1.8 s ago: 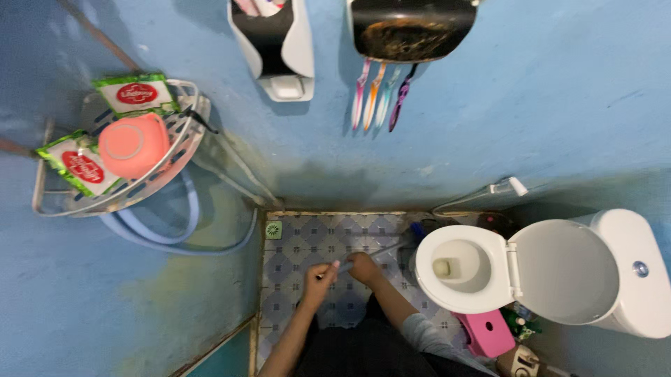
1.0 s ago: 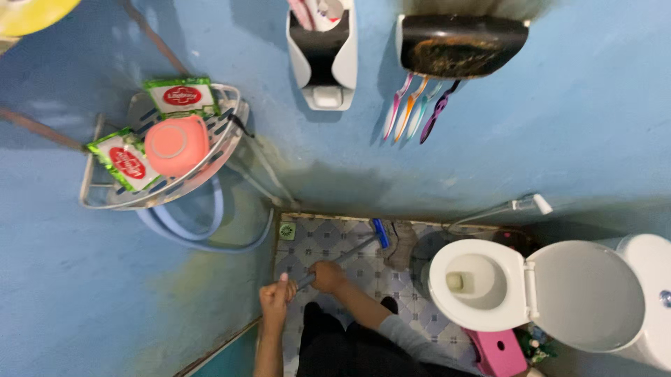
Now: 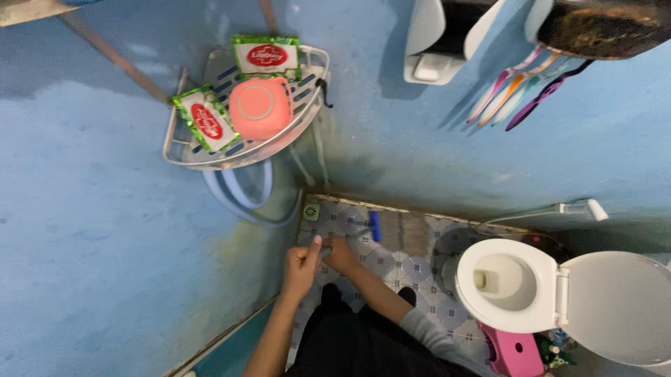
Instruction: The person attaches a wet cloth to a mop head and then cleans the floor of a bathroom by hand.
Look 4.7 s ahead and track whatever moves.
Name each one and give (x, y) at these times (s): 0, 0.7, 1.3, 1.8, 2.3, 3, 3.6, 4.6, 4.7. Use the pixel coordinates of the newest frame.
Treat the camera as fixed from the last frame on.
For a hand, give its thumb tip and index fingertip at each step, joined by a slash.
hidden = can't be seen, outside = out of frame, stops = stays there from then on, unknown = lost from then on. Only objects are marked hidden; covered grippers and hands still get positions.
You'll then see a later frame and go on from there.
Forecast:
grey string mop with blue clamp: (374, 226) (367, 222) (479, 248) (402, 252) (330, 257) (483, 308) (372, 335) outside outside
left hand: (317, 241)/(308, 268) (368, 281)/(348, 291) (418, 293)/(410, 311) (375, 315)/(360, 334) (364, 357)/(342, 358) outside outside outside outside
right hand: (321, 256)/(319, 245) (336, 274)/(335, 267) (408, 290)/(409, 284) (355, 299)/(364, 298) (322, 303)/(325, 300) (426, 346)/(429, 339) outside outside outside

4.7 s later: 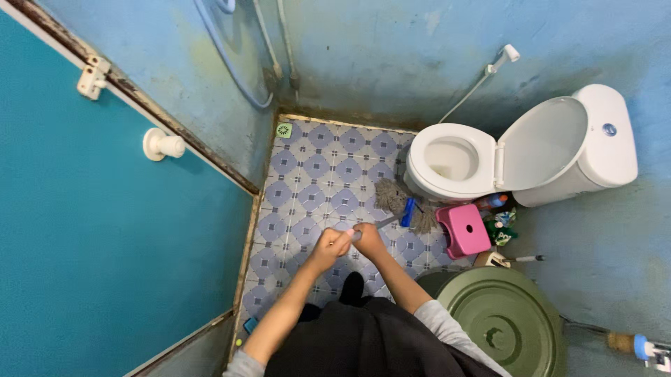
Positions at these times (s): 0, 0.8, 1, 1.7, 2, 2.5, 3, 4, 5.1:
grey string mop with blue clamp: (408, 213) (269, 215) (307, 226) (416, 264) (335, 257) (245, 242) (383, 262) (302, 227) (401, 233)
left hand: (351, 233)/(335, 254) (269, 308)/(248, 305) (259, 315)/(241, 311) (324, 296)/(311, 311) (268, 319)/(252, 336) (271, 329)/(251, 328) (321, 330)/(306, 331) (215, 288)/(207, 304) (338, 279)/(317, 288)
right hand: (348, 235)/(354, 237) (259, 272)/(262, 267) (264, 276)/(267, 269) (333, 289)/(336, 288) (279, 299)/(282, 299) (251, 291)/(256, 287) (325, 300)/(327, 294) (244, 279)/(246, 271) (340, 270)/(340, 262)

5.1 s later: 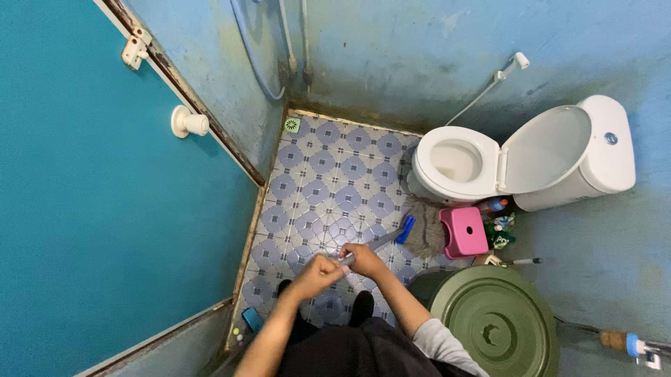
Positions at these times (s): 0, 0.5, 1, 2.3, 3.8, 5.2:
grey string mop with blue clamp: (405, 229) (382, 247) (404, 181) (353, 143) (429, 238) (458, 292)
left hand: (344, 271)/(322, 278) (373, 276)/(359, 269) (371, 286)/(348, 291) (316, 254)/(310, 256) (406, 284)/(394, 289) (455, 257)/(444, 268)
right hand: (343, 263)/(344, 255) (347, 260)/(346, 254) (349, 213)/(360, 221) (314, 232)/(319, 228) (379, 259)/(383, 258) (414, 251)/(415, 251)

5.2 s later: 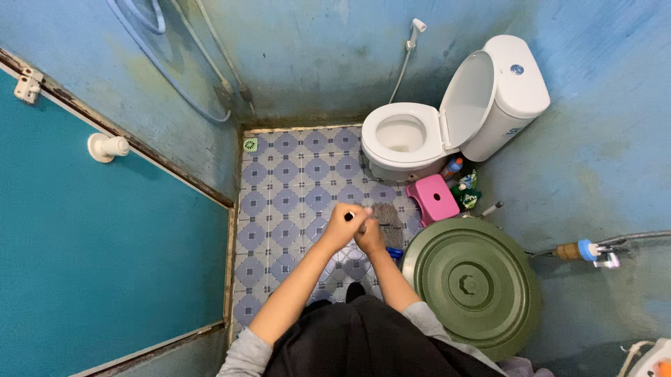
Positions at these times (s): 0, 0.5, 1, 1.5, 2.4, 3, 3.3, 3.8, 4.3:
grey string mop with blue clamp: (392, 251) (396, 219) (391, 218) (345, 217) (308, 198) (267, 187) (192, 185) (228, 167) (247, 173)
left hand: (369, 211)/(364, 225) (373, 230)/(366, 238) (377, 238)/(367, 245) (296, 234)/(290, 248) (247, 230)/(234, 236) (208, 232)/(202, 236) (115, 249)/(105, 259) (147, 222)/(147, 230) (200, 237)/(195, 241)
right hand: (351, 225)/(354, 226) (355, 231)/(360, 232) (359, 224)/(363, 230) (298, 241)/(304, 240) (265, 227)/(272, 232) (222, 227)/(230, 233) (150, 250)/(155, 248) (196, 227)/(194, 225) (217, 238)/(225, 237)

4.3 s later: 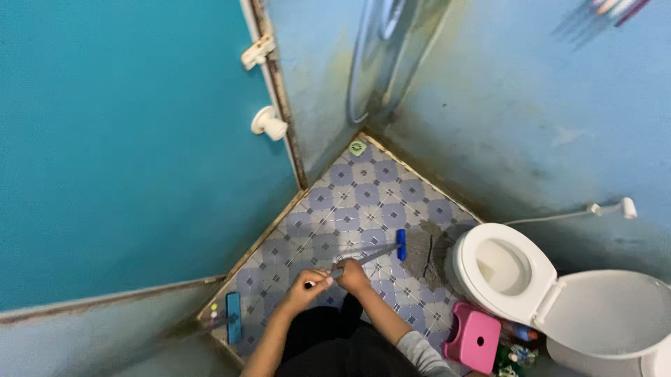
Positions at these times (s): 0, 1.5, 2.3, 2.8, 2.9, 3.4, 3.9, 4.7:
grey string mop with blue clamp: (401, 245) (370, 179) (323, 234) (299, 277) (307, 266) (345, 160) (338, 186) (355, 242)
left hand: (328, 284)/(320, 281) (342, 257)/(340, 267) (296, 314)/(300, 318) outside outside (338, 220)/(338, 230) (325, 262)/(334, 269) (373, 354)/(381, 363)
right hand: (331, 271)/(337, 273) (343, 241)/(338, 230) (303, 294)/(299, 288) (297, 351)/(293, 343) (301, 336)/(298, 327) (337, 215)/(332, 209) (331, 248)/(326, 243) (371, 312)/(364, 311)

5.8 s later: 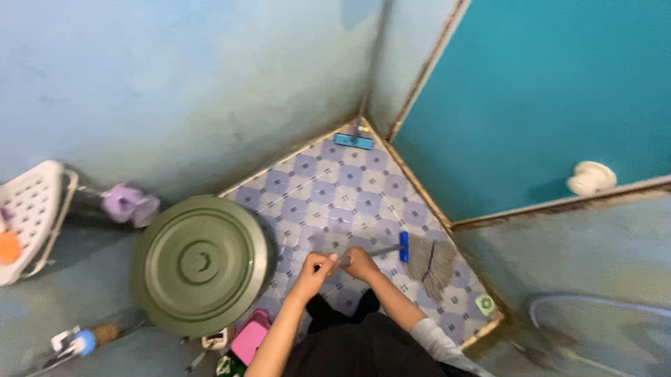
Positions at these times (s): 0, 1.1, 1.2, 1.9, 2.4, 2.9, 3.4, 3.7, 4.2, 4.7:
grey string mop with blue clamp: (404, 247) (391, 244) (394, 248) outside (291, 349) (379, 240) (306, 339) outside (280, 273) (287, 233)
left hand: (334, 256)/(324, 274) (337, 306)/(340, 323) (344, 308)/(348, 325) outside outside (375, 331)/(374, 333) outside outside outside (303, 301)/(305, 303)
right hand: (339, 263)/(348, 268) (350, 297)/(351, 290) (353, 300)/(357, 296) outside outside (364, 301)/(356, 295) outside outside (294, 351)/(291, 344) (301, 282)/(294, 278)

